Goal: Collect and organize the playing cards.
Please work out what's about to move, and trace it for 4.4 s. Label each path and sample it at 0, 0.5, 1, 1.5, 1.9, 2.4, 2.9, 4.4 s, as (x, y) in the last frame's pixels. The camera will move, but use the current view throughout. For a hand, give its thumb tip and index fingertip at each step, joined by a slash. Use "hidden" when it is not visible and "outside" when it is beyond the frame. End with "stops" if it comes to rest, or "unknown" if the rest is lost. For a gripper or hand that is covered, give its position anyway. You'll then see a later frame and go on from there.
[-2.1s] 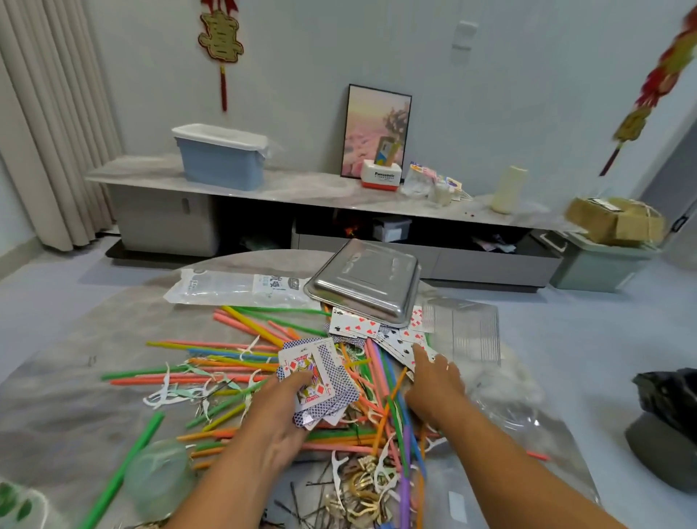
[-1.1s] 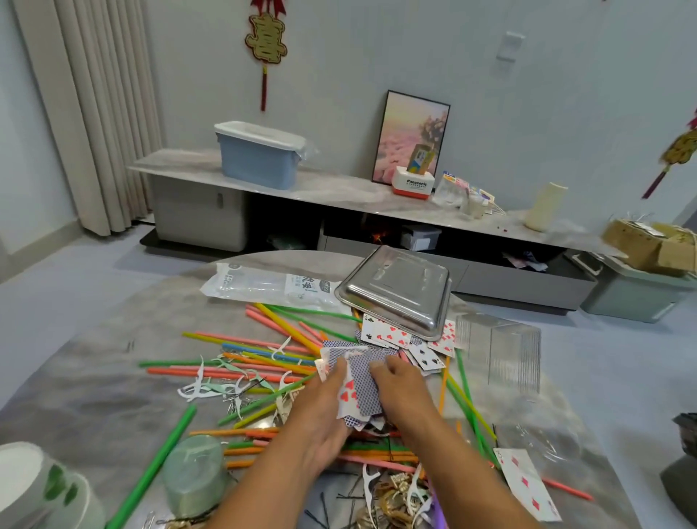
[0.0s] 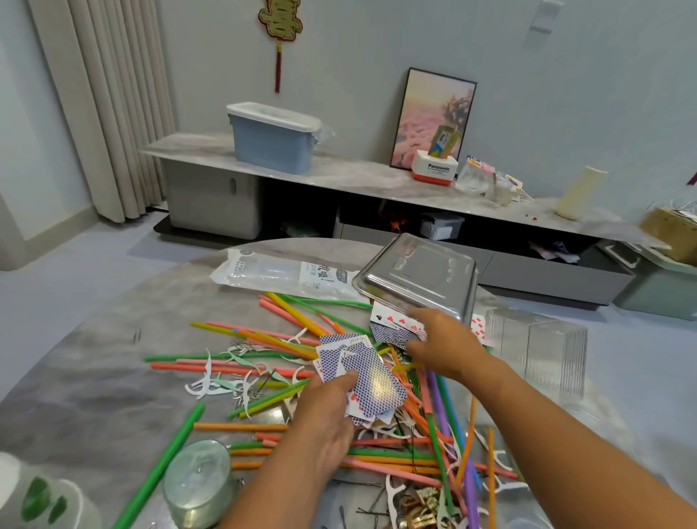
stack of blue-backed playing cards: (362, 378) (362, 378) (360, 379) (352, 378) (316, 354) (371, 348) (454, 445) outside
left hand: (357, 378)/(357, 363) (358, 380)/(359, 365) (357, 380)/(357, 367) (341, 346)/(362, 354) (327, 356)/(313, 346) (368, 336)/(377, 342) outside/(396, 518) (466, 512)/(472, 528)
right hand: (410, 340)/(407, 309) (394, 332)/(391, 312) (400, 322)/(401, 324) (405, 355)/(406, 355) (400, 340)/(415, 363) (366, 332)/(365, 331) (447, 434)/(453, 421) (538, 514)/(523, 498)

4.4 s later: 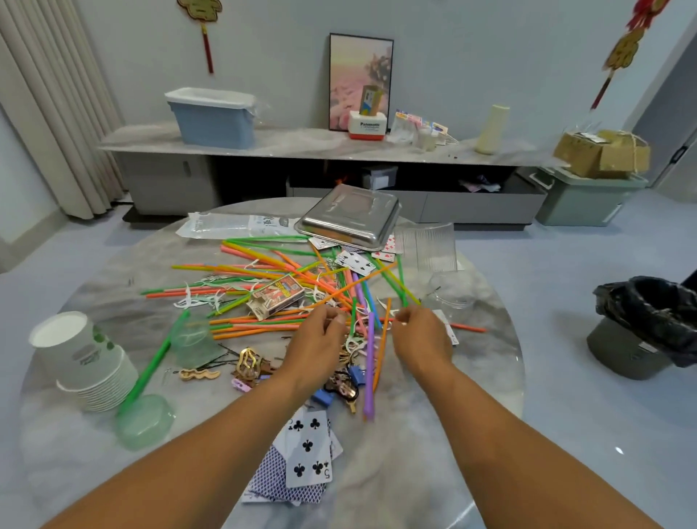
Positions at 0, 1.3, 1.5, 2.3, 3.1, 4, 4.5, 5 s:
steel tray: (350, 216) (350, 216) (350, 216) (350, 216) (348, 202) (204, 219) (193, 243) (190, 247)
red diamonds playing card: (445, 327) (308, 397) (277, 413) hidden hidden hidden hidden hidden
left hand: (342, 312)/(348, 322) (272, 295)/(277, 300) (273, 290)/(279, 298) (319, 243)/(327, 216) (334, 226)/(330, 193) (218, 241)/(222, 236) (174, 251)/(191, 261) (177, 238)/(137, 244)
right hand: (399, 322)/(395, 319) (303, 391)/(294, 387) (284, 415)/(294, 408) (372, 239)/(374, 236) (358, 217)/(355, 218) (252, 208)/(244, 211) (308, 237)/(304, 238) (352, 253)/(346, 246)

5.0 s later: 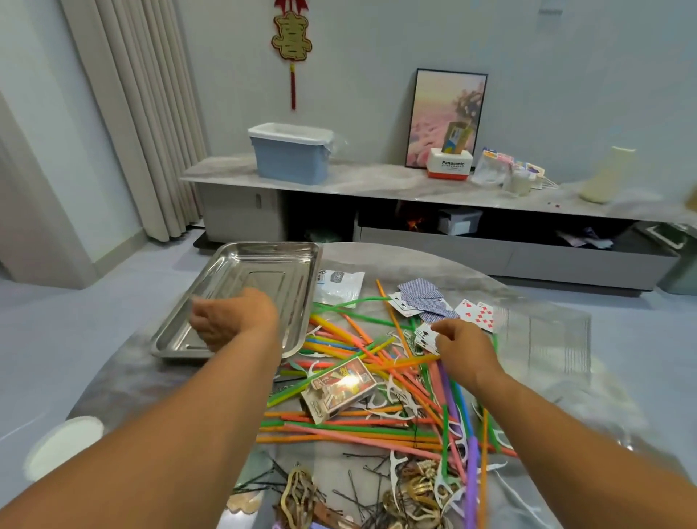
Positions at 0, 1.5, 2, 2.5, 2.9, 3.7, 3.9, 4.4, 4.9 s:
small bunch of playing cards: (425, 301) (426, 309) (436, 310) (477, 275) (485, 286) (425, 344) (396, 373) (345, 341) (337, 327)
black spades playing card: (442, 348) (442, 348) (442, 348) (442, 348) (452, 365) hidden hidden hidden hidden
black six playing card: hidden hidden hidden hidden hidden hidden (442, 326) (442, 326) (422, 312)
left hand: (235, 301)/(191, 304) (421, 311)/(420, 300) (430, 317)/(411, 283) (450, 304)/(437, 296) (453, 367)/(438, 338) (424, 343)/(426, 340) (399, 379)/(400, 371) (348, 339)/(341, 330) (337, 328)/(330, 313)
right hand: (442, 337)/(432, 325) (445, 309)/(444, 317) (428, 311)/(443, 312) (461, 271)/(472, 274) (470, 282)/(483, 284) (422, 338)/(419, 336) (405, 355)/(419, 353) (437, 368)/(442, 343) (428, 321)/(426, 324)

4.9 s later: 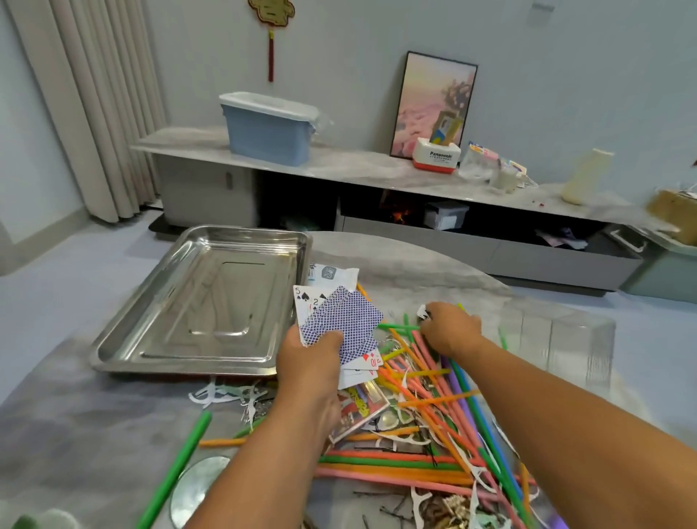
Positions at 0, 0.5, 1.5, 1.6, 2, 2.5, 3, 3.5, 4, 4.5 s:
clear ribbed plastic container: (559, 344) (559, 344) (559, 344) (559, 344) (559, 344) (563, 344) (454, 310) (373, 329) stops
small bunch of playing cards: (340, 333) (379, 335) outside outside hidden hidden hidden hidden hidden hidden
ace of hearts card: hidden hidden hidden hidden hidden hidden hidden (598, 378) (549, 369) (508, 361)
black six playing card: (424, 313) (403, 340) hidden hidden hidden hidden hidden hidden hidden hidden
left hand: (337, 333)/(329, 316) (376, 345)/(365, 317) outside outside (449, 478)/(441, 407) (406, 409)/(403, 363) (352, 397)/(340, 350) (354, 403)/(339, 353) (352, 396)/(339, 346) (347, 389)/(332, 341)
right hand: (430, 322)/(426, 326) (398, 322)/(384, 326) outside outside (519, 405)/(545, 362) (537, 322)/(591, 300) (414, 269)/(436, 251) (428, 265)/(427, 289) (533, 360)/(529, 370) (491, 377)/(506, 334)

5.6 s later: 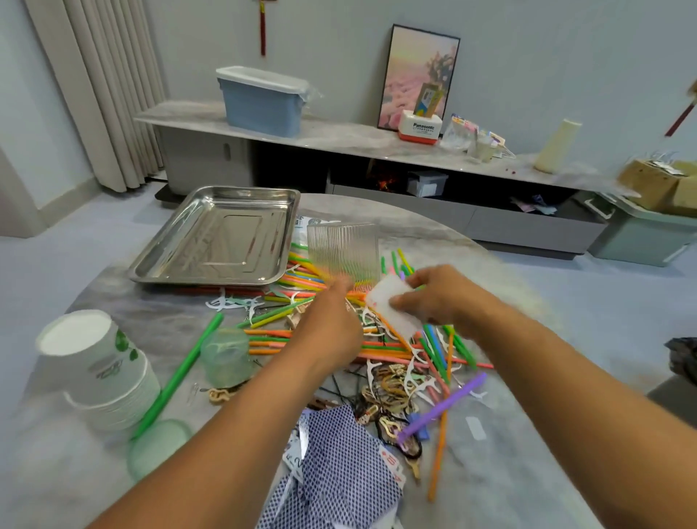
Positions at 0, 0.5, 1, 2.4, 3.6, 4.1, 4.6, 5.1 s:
stack of blue-backed playing cards: (335, 474) (343, 444) (330, 429) (391, 356) (394, 368) (365, 446) (347, 451) (351, 438)
ace of hearts card: (392, 304) (361, 515) outside (440, 494) (448, 504) outside outside outside
left hand: (350, 311)/(352, 272) outside/(283, 464) outside/(282, 460) outside/(351, 450) outside/(353, 511) outside/(305, 494) outside/(301, 446) outside/(302, 506)
right hand: (391, 301)/(400, 293) (348, 477)/(379, 436) (318, 511)/(367, 433) (418, 446)/(428, 396) (414, 463)/(449, 387) outside/(402, 481) outside/(358, 451) outside/(357, 444)

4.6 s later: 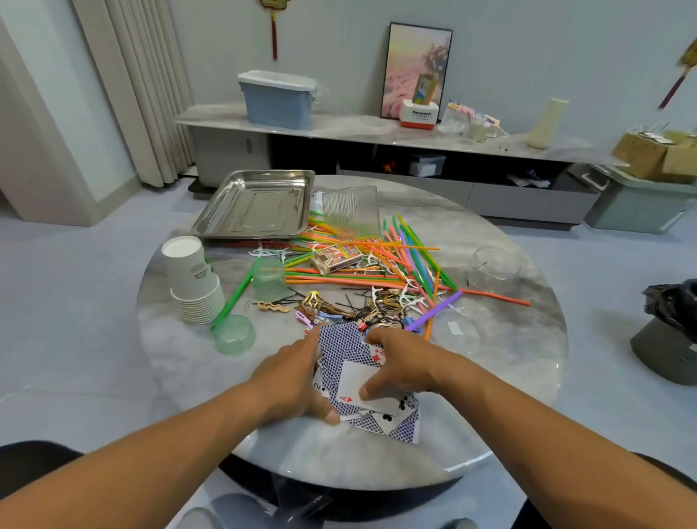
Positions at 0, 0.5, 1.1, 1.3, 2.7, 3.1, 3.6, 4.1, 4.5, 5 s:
stack of blue-backed playing cards: (362, 380) (363, 370) (363, 370) (359, 370) (361, 338) (332, 306) (323, 325) (342, 337) (350, 331) (352, 351)
ace of hearts card: (367, 387) (367, 377) (366, 384) (363, 382) hidden (338, 314) (326, 334) (336, 341) hidden hidden
single blue-backed playing card: hidden hidden (407, 421) (407, 421) (407, 421) (407, 421) (368, 396) (368, 345) hidden hidden
left hand: (343, 424)/(326, 325) (351, 405)/(328, 360) (358, 411)/(330, 350) (358, 410)/(328, 348) (365, 365)/(364, 319) (335, 317)/(319, 294) (322, 334)/(309, 309) (337, 341)/(331, 323) (353, 344)/(343, 319) (370, 379)/(350, 325)
right hand: (359, 393)/(364, 332) (361, 382)/(363, 327) (357, 389)/(357, 335) (358, 390)/(354, 343) (356, 350)/(358, 287) (376, 377)/(385, 360) (379, 412)/(362, 368) (377, 349)/(379, 340) (382, 307)/(386, 299) (363, 322)/(351, 341)

